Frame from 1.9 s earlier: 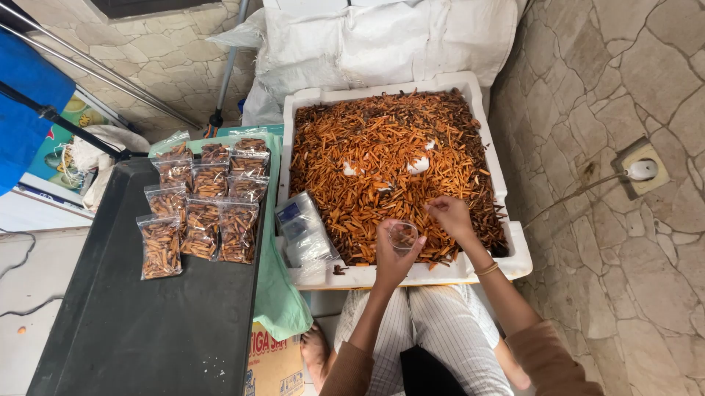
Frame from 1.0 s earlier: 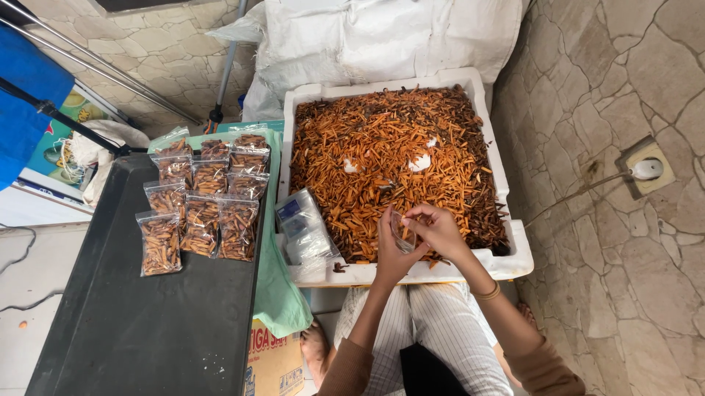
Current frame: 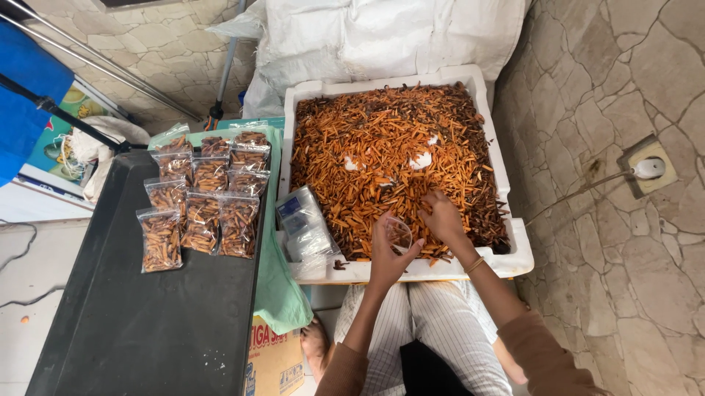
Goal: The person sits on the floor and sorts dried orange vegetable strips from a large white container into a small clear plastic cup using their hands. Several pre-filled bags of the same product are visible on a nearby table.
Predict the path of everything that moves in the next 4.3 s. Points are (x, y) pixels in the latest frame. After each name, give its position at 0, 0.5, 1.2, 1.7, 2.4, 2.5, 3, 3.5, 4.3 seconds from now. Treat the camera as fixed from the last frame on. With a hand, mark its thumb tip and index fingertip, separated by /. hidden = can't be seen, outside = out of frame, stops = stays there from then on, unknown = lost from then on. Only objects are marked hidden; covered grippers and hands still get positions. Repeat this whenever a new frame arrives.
dried orange strips: hidden (432, 200) (417, 209) (409, 218) hidden hidden hidden hidden hidden
left hand: (423, 240)/(392, 211) (420, 238)/(389, 209) (428, 229)/(399, 200) stops
right hand: (421, 211)/(424, 201) (432, 202)/(430, 197) (418, 204)/(418, 198) (411, 212)/(404, 202) (419, 198)/(409, 187) (429, 182)/(422, 176) (417, 204)/(424, 192) (428, 192)/(429, 189) (424, 205)/(431, 196)

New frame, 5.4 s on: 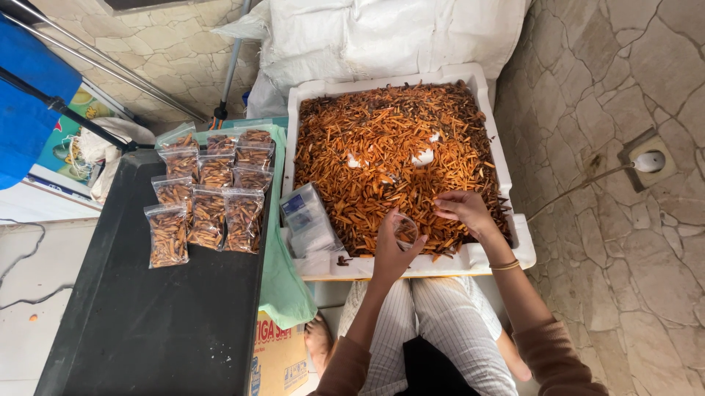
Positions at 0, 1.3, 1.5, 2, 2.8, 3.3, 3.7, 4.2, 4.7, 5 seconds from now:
small clear plastic zip bag: (405, 232) (408, 230) (409, 230) (409, 229) (404, 241) (402, 239) (407, 218) (414, 212) (413, 219) (410, 219)
dried orange strips: (436, 206) (409, 213) (408, 212) (412, 217) hidden hidden hidden hidden hidden hidden
dried orange strips: hidden hidden hidden hidden hidden (427, 202) (431, 194) (413, 208) hidden hidden
left hand: (427, 238)/(397, 208) (427, 237)/(404, 207) (428, 235)/(403, 205) (428, 235)/(401, 204) (433, 258)/(401, 219) (425, 243)/(400, 218) (427, 223)/(401, 197) (427, 214)/(413, 192) (436, 230)/(408, 190) (431, 224)/(405, 198)
right hand: (434, 203)/(434, 200) (409, 215)/(409, 209) (411, 217)/(409, 212) (416, 214)/(414, 211) (412, 214)/(419, 198) (429, 203)/(430, 200) (431, 198)/(432, 191) (419, 208)/(421, 205) (422, 211)/(416, 209) (418, 211)/(410, 207)

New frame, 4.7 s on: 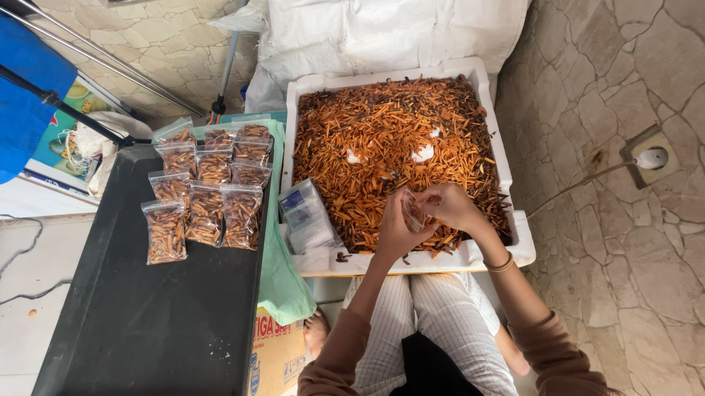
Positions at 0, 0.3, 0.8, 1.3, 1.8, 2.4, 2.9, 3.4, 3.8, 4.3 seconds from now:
small clear plastic zip bag: (413, 213) (410, 213) (401, 211) (404, 214) (405, 214) (407, 213) (408, 212) (404, 212) (366, 204) (341, 213)
dried orange strips: hidden hidden hidden hidden (446, 199) (443, 191) (408, 203) hidden hidden hidden
left hand: (436, 225)/(408, 185) (431, 218)/(405, 192) (420, 212)/(400, 196) (423, 216)/(404, 200) (423, 217)/(404, 200) (427, 217)/(407, 199) (423, 217)/(407, 199) (421, 217)/(405, 198) (384, 202)/(365, 192) (359, 205)/(345, 201)
right hand: (422, 205)/(416, 203) (418, 206)/(410, 201) (429, 227)/(436, 200) (438, 210)/(439, 198) (448, 200)/(447, 197) (441, 187)/(441, 184) (410, 203)/(406, 198) (415, 206)/(402, 196) (405, 192)/(398, 192) (371, 213)/(368, 193)

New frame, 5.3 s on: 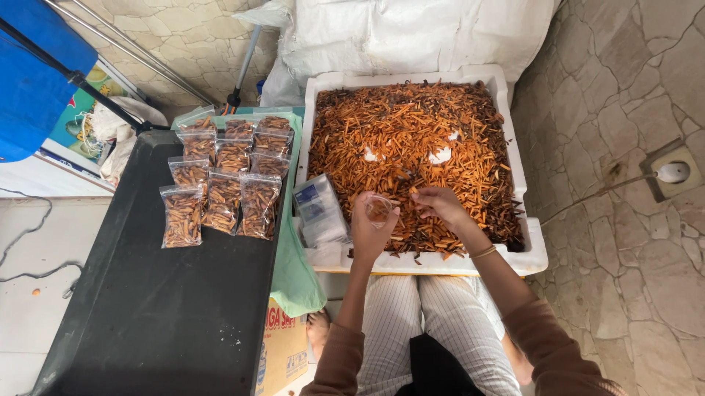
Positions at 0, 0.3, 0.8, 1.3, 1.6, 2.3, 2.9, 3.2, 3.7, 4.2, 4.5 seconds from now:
small clear plastic zip bag: (378, 210) (394, 210) (430, 217) (423, 225) (420, 226) (418, 225) (421, 225) (423, 224) (424, 225) (423, 225) (413, 222)
dried orange strips: (413, 192) (426, 189) (429, 206) hidden hidden hidden hidden hidden hidden hidden hidden
dried orange strips: hidden hidden hidden hidden hidden (450, 203) (448, 200) (448, 197) (430, 210) (423, 219) hidden
left hand: (399, 207)/(374, 191) (412, 209)/(390, 190) (447, 218)/(428, 200) (447, 231)/(418, 209) (443, 229)/(413, 207) (440, 226)/(411, 206) (443, 229)/(413, 205) (445, 228)/(414, 204) (447, 226)/(417, 202) (443, 228)/(414, 203) (433, 224)/(405, 204)
right hand: (412, 194)/(412, 195) (423, 187)/(423, 188) (431, 201)/(431, 196) (439, 218)/(444, 197) (445, 211)/(444, 205) (450, 204)/(452, 199) (446, 198)/(447, 195) (446, 196)/(446, 192) (428, 209)/(426, 207) (423, 209)/(421, 207) (447, 194)/(444, 195)

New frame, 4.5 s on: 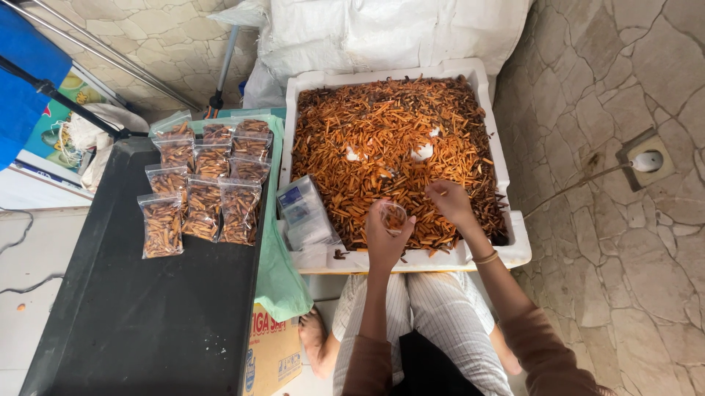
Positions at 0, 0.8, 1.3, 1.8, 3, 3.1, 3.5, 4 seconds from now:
small clear plastic zip bag: (393, 218) (393, 222) (396, 223) (400, 220) (350, 222) (341, 224) (321, 226) (332, 221)
left hand: (413, 219)/(385, 199) (412, 221)/(387, 203) (415, 221)/(390, 204) (422, 222)/(394, 201) (373, 217)/(346, 208) (360, 216)/(332, 209) (342, 217)/(313, 213) (352, 213)/(324, 207)
right hand: (429, 187)/(426, 188) (429, 202)/(429, 197) (432, 197)/(430, 192) (419, 194)/(420, 188) (386, 215)/(381, 207) (374, 217)/(371, 205) (347, 221)/(347, 200) (361, 205)/(361, 200)

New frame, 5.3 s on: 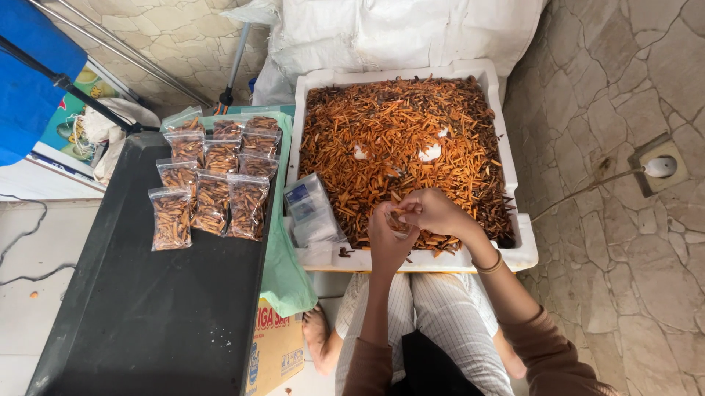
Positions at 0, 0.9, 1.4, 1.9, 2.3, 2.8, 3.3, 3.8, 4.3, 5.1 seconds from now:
small clear plastic zip bag: (398, 222) (349, 225) (345, 235) (349, 233) (368, 224) (396, 219) (390, 222) (396, 229) (392, 227) (360, 228)
left hand: (415, 226)/(395, 205) (367, 217)/(349, 216) (369, 232)/(329, 215) (369, 229)/(342, 218) (390, 221)/(367, 210) (416, 220)/(393, 202) (409, 227)/(387, 202) (421, 228)/(388, 194) (414, 229)/(393, 205) (380, 226)/(362, 213)
right hand: (399, 218)/(395, 211) (379, 219)/(379, 207) (382, 223)/(381, 209) (394, 212)/(395, 208) (403, 202)/(402, 197) (402, 217)/(392, 205) (397, 211)/(390, 192) (396, 210)/(401, 212) (396, 210)/(398, 210) (397, 196)/(396, 199)

